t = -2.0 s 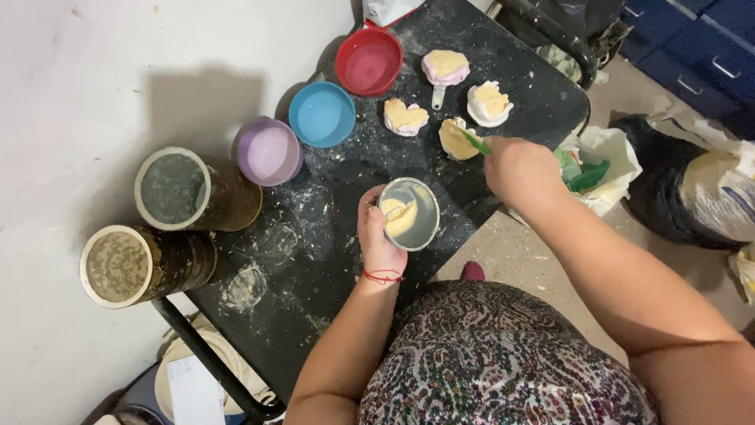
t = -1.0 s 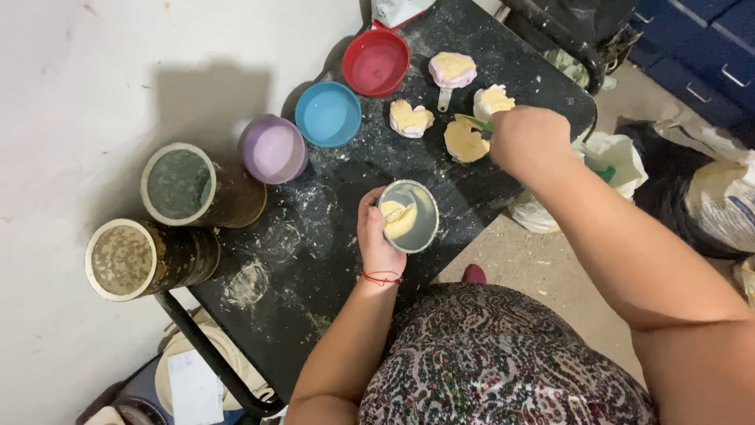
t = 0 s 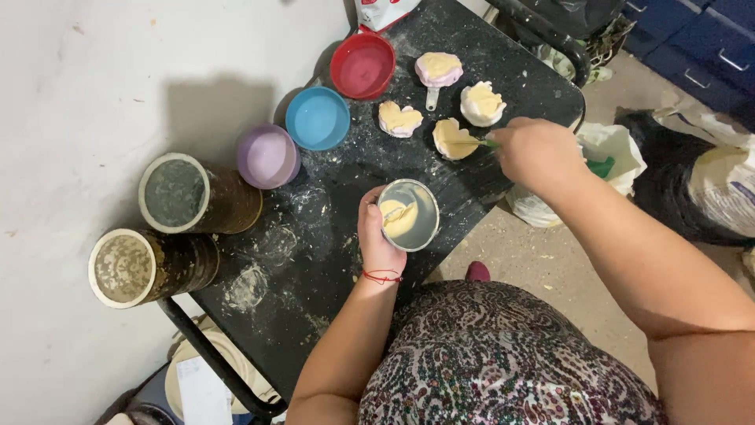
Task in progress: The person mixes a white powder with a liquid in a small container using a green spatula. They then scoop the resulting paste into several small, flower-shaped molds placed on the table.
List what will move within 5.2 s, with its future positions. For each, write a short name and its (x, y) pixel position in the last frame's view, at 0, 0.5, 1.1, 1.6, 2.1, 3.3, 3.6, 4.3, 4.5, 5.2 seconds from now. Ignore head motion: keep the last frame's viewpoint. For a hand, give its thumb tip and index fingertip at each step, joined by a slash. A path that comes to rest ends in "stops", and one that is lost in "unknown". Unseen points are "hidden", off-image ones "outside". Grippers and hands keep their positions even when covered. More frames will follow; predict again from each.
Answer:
small gray mixing cup: (408, 215) (412, 206) (427, 198) (434, 190) (430, 192) (407, 205) stops
green spatula: (481, 143) (501, 144) (451, 216) (461, 198) (471, 189) (470, 155) (485, 155) (500, 144) (505, 146) (497, 149)
left hand: (372, 205)/(383, 190) (368, 199)/(389, 182) (405, 187)/(407, 162) (397, 173)/(420, 165) (434, 181)/(421, 160) (371, 197)/(383, 183) stops
right hand: (507, 152)/(499, 145) (519, 152)/(515, 140) (479, 226)/(467, 216) (487, 203)/(480, 197) (497, 205)/(483, 193) (488, 166)/(487, 155) (501, 167)/(500, 157) (516, 159)/(517, 146) (519, 162)/(521, 148) (501, 164)/(505, 151)

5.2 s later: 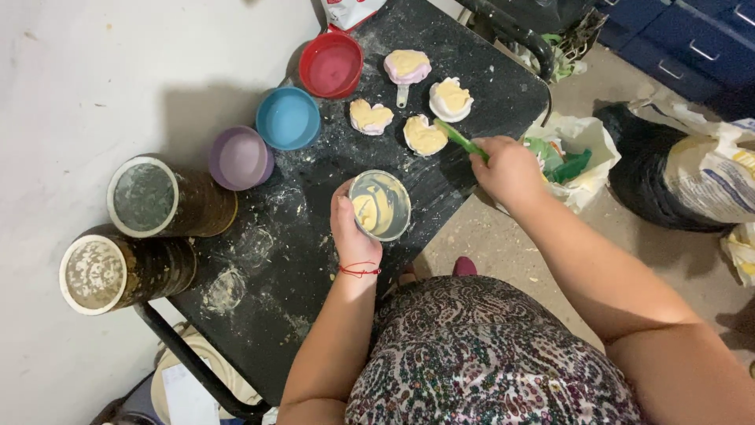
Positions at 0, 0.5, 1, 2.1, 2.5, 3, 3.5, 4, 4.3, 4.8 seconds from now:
small gray mixing cup: (379, 205) (376, 205) (369, 204) (594, 163) (662, 166) (667, 118) (703, 83) outside outside outside
green spatula: (467, 144) (454, 141) (451, 131) (636, 125) (699, 166) (690, 139) (680, 121) outside outside outside
left hand: (339, 196)/(355, 184) (336, 196)/(352, 183) (328, 199)/(344, 182) (592, 145)/(586, 117) (649, 150)/(668, 100) (670, 79)/(675, 59) (702, 48)/(716, 27) outside outside outside
right hand: (471, 159)/(476, 146) (464, 155)/(466, 142) (464, 149)/(465, 136) (695, 126)/(669, 103) (738, 198)/(724, 175) (727, 168)/(723, 160) (712, 162)/(708, 138) outside outside outside

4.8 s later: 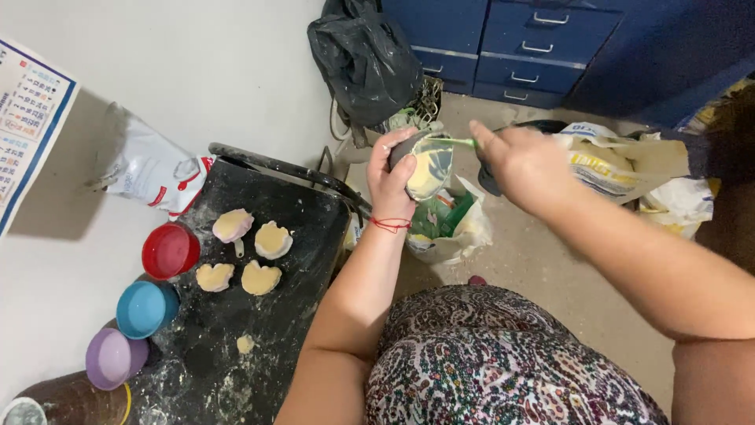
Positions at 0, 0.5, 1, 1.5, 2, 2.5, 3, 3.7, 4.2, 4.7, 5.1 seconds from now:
small gray mixing cup: (422, 164) (396, 156) (420, 164) (420, 170) (408, 168) (384, 156) (352, 189) (393, 204) (388, 177) (403, 173) (408, 166)
green spatula: (460, 142) (411, 197) (441, 175) (439, 177) (445, 151) (413, 199) (452, 183) (380, 175) (400, 172) (414, 172) (415, 197)
left hand: (415, 158)/(407, 136) (363, 144)/(377, 132) (396, 142)/(400, 135) (403, 151)/(406, 144) (420, 161)/(402, 141) (371, 177)/(371, 136) (323, 195)/(329, 177) (366, 178)/(387, 171) (357, 157)/(377, 142) (389, 158)/(392, 136) (399, 150)/(398, 131)
right hand: (486, 147)/(477, 128) (427, 213)/(414, 212) (462, 181)/(449, 171) (469, 179)/(450, 168) (474, 153)/(460, 141) (435, 216)/(421, 213) (463, 191)/(467, 185) (406, 156)/(381, 155) (436, 194)/(423, 174) (448, 189)/(451, 189) (446, 213)/(432, 199)

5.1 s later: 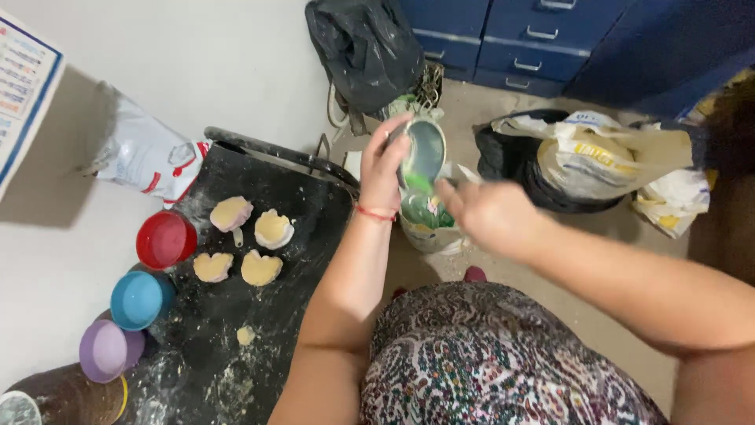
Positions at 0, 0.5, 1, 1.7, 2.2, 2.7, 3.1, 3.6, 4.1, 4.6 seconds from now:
small gray mixing cup: (419, 153) (407, 165) (413, 162) (399, 169) (409, 172) (397, 153) (356, 163) (381, 179) (396, 173) (399, 175)
green spatula: (426, 187) (422, 199) (471, 144) (481, 169) (475, 173) (420, 204) (454, 170) (427, 177) (423, 217) (454, 189)
left hand: (410, 136)/(409, 116) (382, 163)/(387, 129) (379, 136)/(403, 135) (376, 142)/(391, 144) (403, 149)/(398, 136) (394, 155)/(383, 122) (315, 148)/(336, 144) (360, 174)/(365, 152) (402, 165)/(389, 139) (366, 150)/(390, 144)
right hand: (458, 202)/(444, 188) (431, 223)/(432, 215) (490, 153)/(483, 139) (512, 171)/(494, 165) (492, 179)/(488, 170) (439, 218)/(428, 222) (467, 176)/(467, 172) (453, 169)/(442, 164) (439, 233)/(442, 232) (472, 195)/(470, 188)

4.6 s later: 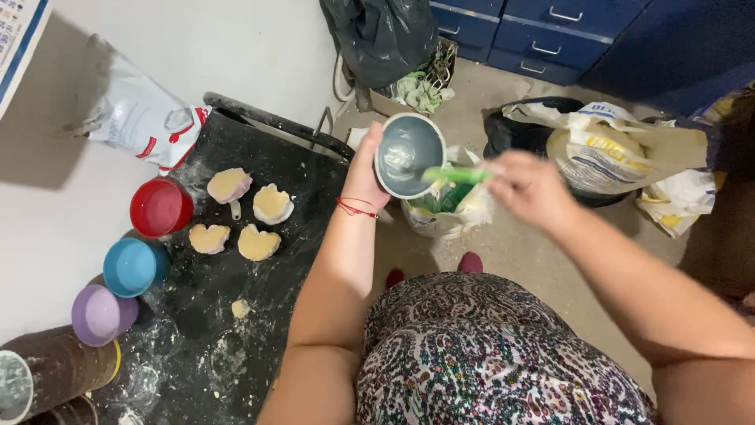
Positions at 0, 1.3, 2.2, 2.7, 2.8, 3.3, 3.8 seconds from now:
small gray mixing cup: (409, 156) (436, 168) (417, 145) (405, 150) (406, 154) (400, 153) (348, 214)
green spatula: (466, 175) (456, 164) (430, 201) (477, 159) (487, 161) (417, 208) (452, 149)
left hand: (377, 127)/(402, 122) (430, 143)/(433, 126) (408, 161)/(400, 110) (373, 126)/(388, 122) (390, 131)/(390, 125) (387, 160)/(385, 122) (309, 212)/(322, 197)
right hand: (485, 183)/(483, 176) (474, 172)/(476, 180) (450, 219)/(431, 210) (505, 157)/(491, 156) (507, 161)/(503, 154) (442, 227)/(437, 242) (473, 159)/(470, 151)

